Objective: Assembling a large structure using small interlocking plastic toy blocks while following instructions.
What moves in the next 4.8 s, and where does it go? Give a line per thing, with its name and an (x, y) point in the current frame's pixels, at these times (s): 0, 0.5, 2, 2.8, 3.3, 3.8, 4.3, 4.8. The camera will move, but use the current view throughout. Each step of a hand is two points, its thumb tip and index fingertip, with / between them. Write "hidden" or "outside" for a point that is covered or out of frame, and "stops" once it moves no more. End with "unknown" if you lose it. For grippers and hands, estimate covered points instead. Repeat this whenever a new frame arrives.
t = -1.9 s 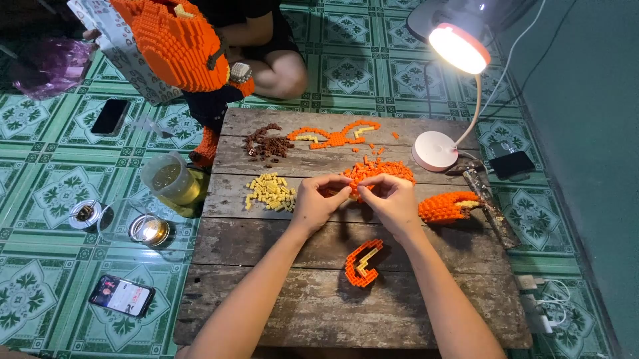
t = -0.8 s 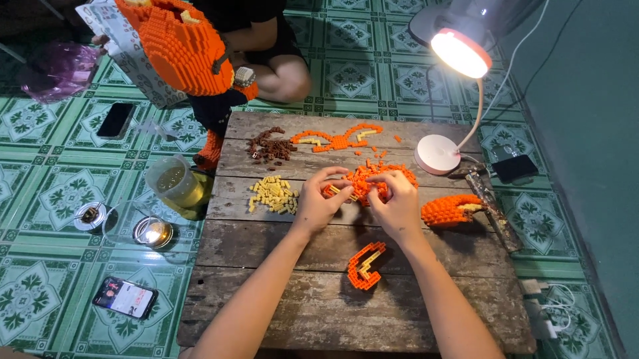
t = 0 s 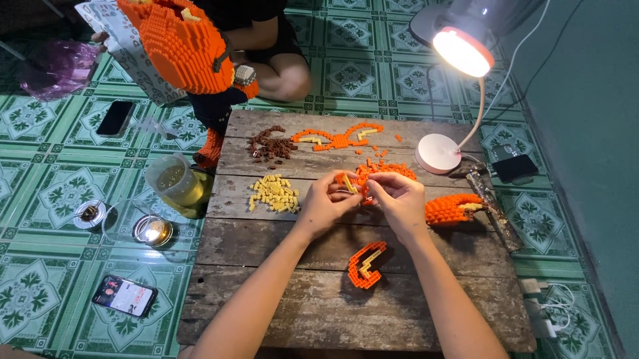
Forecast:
left hand: (358, 201)/(354, 175) (355, 191)/(353, 176) (351, 186)/(349, 175) (350, 185)/(347, 176) (348, 186)/(341, 166) (351, 185)/(345, 176) stops

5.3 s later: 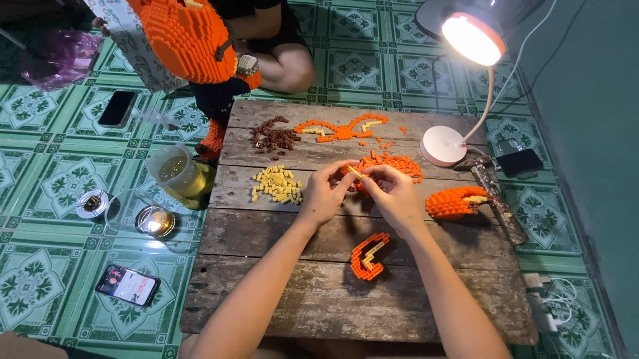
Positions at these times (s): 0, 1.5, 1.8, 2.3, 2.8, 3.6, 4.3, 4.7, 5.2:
small orange and yellow block assembly: (352, 173) (358, 180) (359, 179) (359, 180) (360, 176) (320, 159) (279, 195) (292, 185) (367, 174)
left hand: (353, 175)/(356, 163) (355, 177)/(357, 167) (353, 175)/(355, 164) (354, 177)/(360, 171) (356, 175)/(362, 168) (317, 157)/(328, 155) (276, 193)/(282, 189) (292, 184)/(295, 180) (361, 171)/(365, 164)
right hand: (361, 178)/(362, 172) (369, 180)/(365, 185) (369, 178)/(367, 180) (362, 182)/(364, 180) (367, 180)/(362, 181) (357, 204)/(361, 208) (299, 203)/(299, 190) (315, 187)/(303, 175) (371, 172)/(371, 165)

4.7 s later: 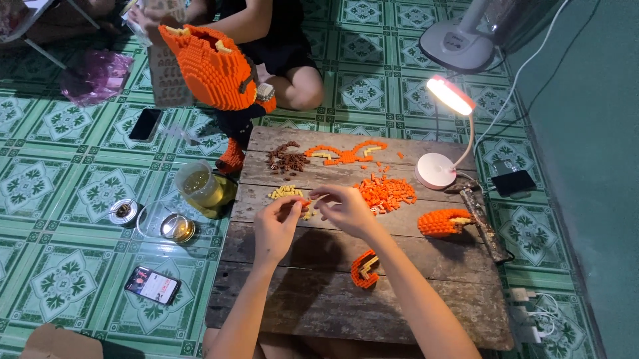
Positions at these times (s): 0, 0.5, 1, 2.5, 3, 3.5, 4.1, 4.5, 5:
small orange and yellow block assembly: (302, 204) (364, 196) (375, 198) (352, 251) (352, 251) (333, 243) (332, 251) (344, 251) (346, 249)
curved orange block ear piece with yellow zigzag: (364, 269) (364, 269) (364, 269) (353, 253) (352, 252) (335, 245) (333, 253) (346, 252) (347, 249)
left hand: (302, 204)/(304, 200) (360, 193)/(363, 188) (369, 198)/(373, 192) (350, 244)/(353, 260) (352, 247)/(355, 247) (338, 223)/(335, 222) (309, 225)/(343, 221) (337, 238)/(349, 225) (347, 240)/(348, 242)
right hand: (321, 206)/(311, 195) (368, 194)/(368, 188) (378, 194)/(375, 188) (358, 255)/(369, 230) (358, 258)/(365, 236) (357, 252)/(358, 232) (341, 270)/(339, 256) (352, 262)/(352, 251) (350, 262)/(351, 255)

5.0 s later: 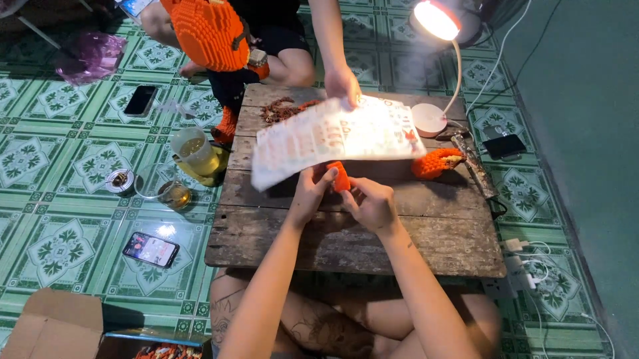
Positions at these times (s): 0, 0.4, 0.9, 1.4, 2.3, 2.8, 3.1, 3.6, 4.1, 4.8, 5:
small orange and yellow block assembly: (337, 177) (334, 190) (273, 170) (249, 150) (274, 219) (331, 162) (348, 129) (343, 137) (340, 134) (333, 138) (332, 139)
curved orange block ear piece with yellow zigzag: (339, 178) (336, 193) (275, 172) (253, 152) (278, 221) (335, 164) (349, 132) (342, 140) (340, 138) (334, 141) (333, 141)
printed instruction sheet: (337, 135) (337, 135) (325, 143) (324, 150) (350, 219) stops
left hand: (339, 166)/(340, 174) (337, 172)/(339, 190) (270, 151)/(257, 170) (238, 133)/(242, 161) (277, 207)/(260, 225) (330, 150)/(334, 162) (343, 115)/(353, 116) (335, 129)/(352, 139) (337, 128)/(349, 137) (320, 113)/(346, 129) (318, 110)/(347, 126)
right hand: (343, 188)/(343, 182) (363, 179)/(361, 162) (377, 166)/(367, 156) (362, 157)/(361, 157) (383, 268)/(377, 233) (361, 188)/(357, 157) (347, 147)/(354, 116) (350, 138)/(357, 110) (355, 137)/(346, 118) (353, 135)/(354, 123) (356, 131)/(354, 125)

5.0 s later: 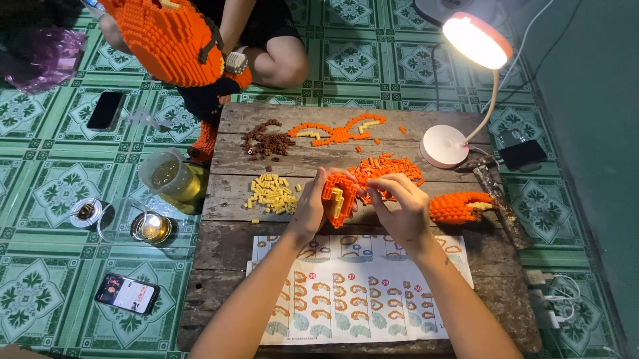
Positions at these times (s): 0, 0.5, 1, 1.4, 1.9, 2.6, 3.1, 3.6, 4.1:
small orange and yellow block assembly: (338, 195) (345, 203) (354, 196) (354, 195) (342, 196) (350, 200) (351, 196) stops
curved orange block ear piece with yellow zigzag: (339, 198) (345, 206) (354, 200) (354, 199) (344, 199) (351, 203) (352, 199) stops
left hand: (319, 162)/(356, 175) (341, 178)/(361, 185) (351, 181)/(365, 203) (348, 182)/(358, 206) (334, 169)/(361, 182) (350, 179)/(359, 177) (351, 177)/(366, 182) (347, 176)/(347, 207) (339, 169)/(349, 171)
right hand: (368, 186)/(365, 180) (354, 201)/(359, 178) (361, 200)/(355, 172) (363, 199)/(348, 171) (375, 190)/(363, 163) (343, 213)/(344, 173) (352, 207)/(344, 169) (351, 208)/(345, 168) (347, 203)/(349, 167)

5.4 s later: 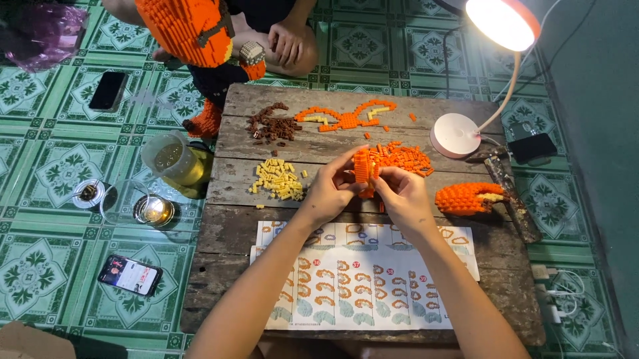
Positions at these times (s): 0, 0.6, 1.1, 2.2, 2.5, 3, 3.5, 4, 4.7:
small orange and yellow block assembly: (361, 172) (363, 170) (360, 174) (356, 164) (365, 172) (366, 175) (365, 180) (365, 179) (364, 187)
curved orange block ear piece with yellow zigzag: (368, 174) (369, 171) (393, 168) (376, 244) stops
left hand: (368, 187)/(368, 145) (365, 186)/(365, 146) (366, 188)/(366, 147) (365, 177)/(359, 161) (362, 181)/(361, 167) (364, 174)/(362, 169) (364, 178)/(366, 172) (362, 177)/(369, 168) (372, 188)/(372, 180)
right hand: (372, 181)/(370, 176) (370, 193)/(370, 179) (389, 189)/(393, 176) (358, 195)/(376, 187) (383, 171)/(383, 166) (374, 177)/(378, 168) (377, 175)/(378, 172) (381, 173)/(385, 170) (379, 175)/(382, 168)

